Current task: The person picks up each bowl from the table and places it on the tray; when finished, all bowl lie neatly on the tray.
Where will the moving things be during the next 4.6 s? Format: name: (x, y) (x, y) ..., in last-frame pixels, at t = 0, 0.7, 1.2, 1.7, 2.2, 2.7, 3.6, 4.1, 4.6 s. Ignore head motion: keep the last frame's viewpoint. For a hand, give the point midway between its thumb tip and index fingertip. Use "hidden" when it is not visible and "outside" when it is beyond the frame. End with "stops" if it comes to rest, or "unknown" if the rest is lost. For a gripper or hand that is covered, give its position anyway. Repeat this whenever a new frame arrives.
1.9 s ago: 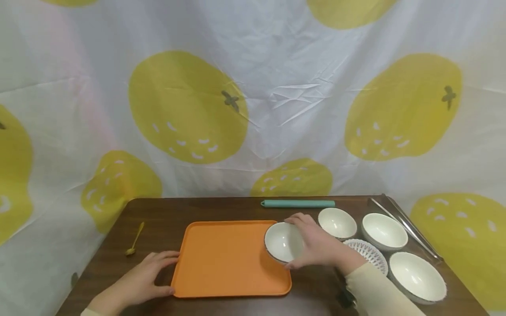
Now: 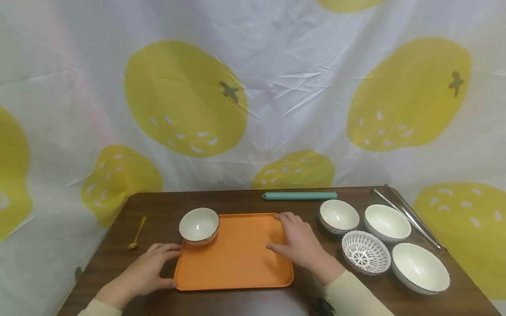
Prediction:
white lattice-patterned bowl: (366, 253) (366, 253) (366, 253) (365, 253) (364, 253) (334, 254) (223, 263) (198, 267) (200, 267)
right hand: (272, 226) (350, 233) (362, 244) (359, 247) (358, 246) (330, 250) (229, 256) (205, 260) (230, 259)

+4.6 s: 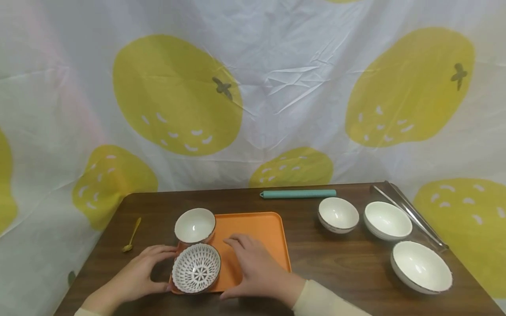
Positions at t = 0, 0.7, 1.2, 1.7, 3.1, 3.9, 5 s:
white ceramic bowl: (421, 268) (421, 268) (421, 268) (421, 268) (386, 264) (274, 243) (234, 238)
right hand: (227, 260) (324, 248) (369, 245) (396, 253) (380, 259) (278, 239) (239, 232)

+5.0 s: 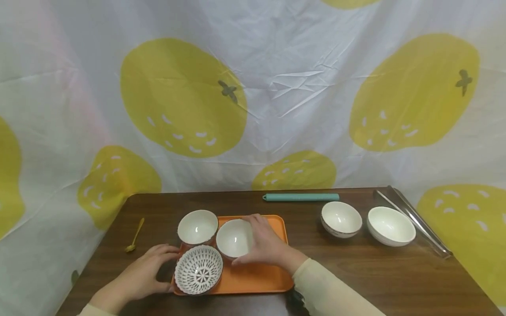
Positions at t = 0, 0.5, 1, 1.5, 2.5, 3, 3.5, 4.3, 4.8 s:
white ceramic bowl: (342, 219) (342, 219) (342, 219) (341, 219) (310, 221) (288, 218) (275, 219) stops
right hand: (241, 235) (280, 220) (331, 213) (337, 215) (310, 217) (289, 213) (277, 215) (310, 212) (372, 216)

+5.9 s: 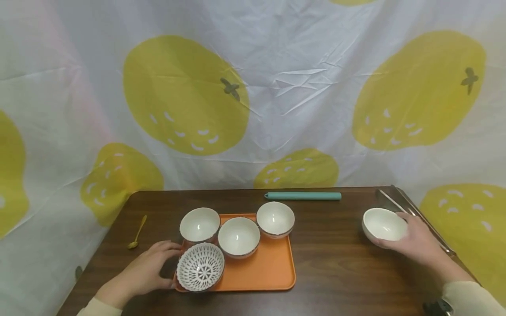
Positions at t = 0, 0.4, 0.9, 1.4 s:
white ceramic bowl: (385, 227) (354, 234) (301, 252) (276, 261)
right hand: (377, 223) (351, 229) (301, 248) (278, 257)

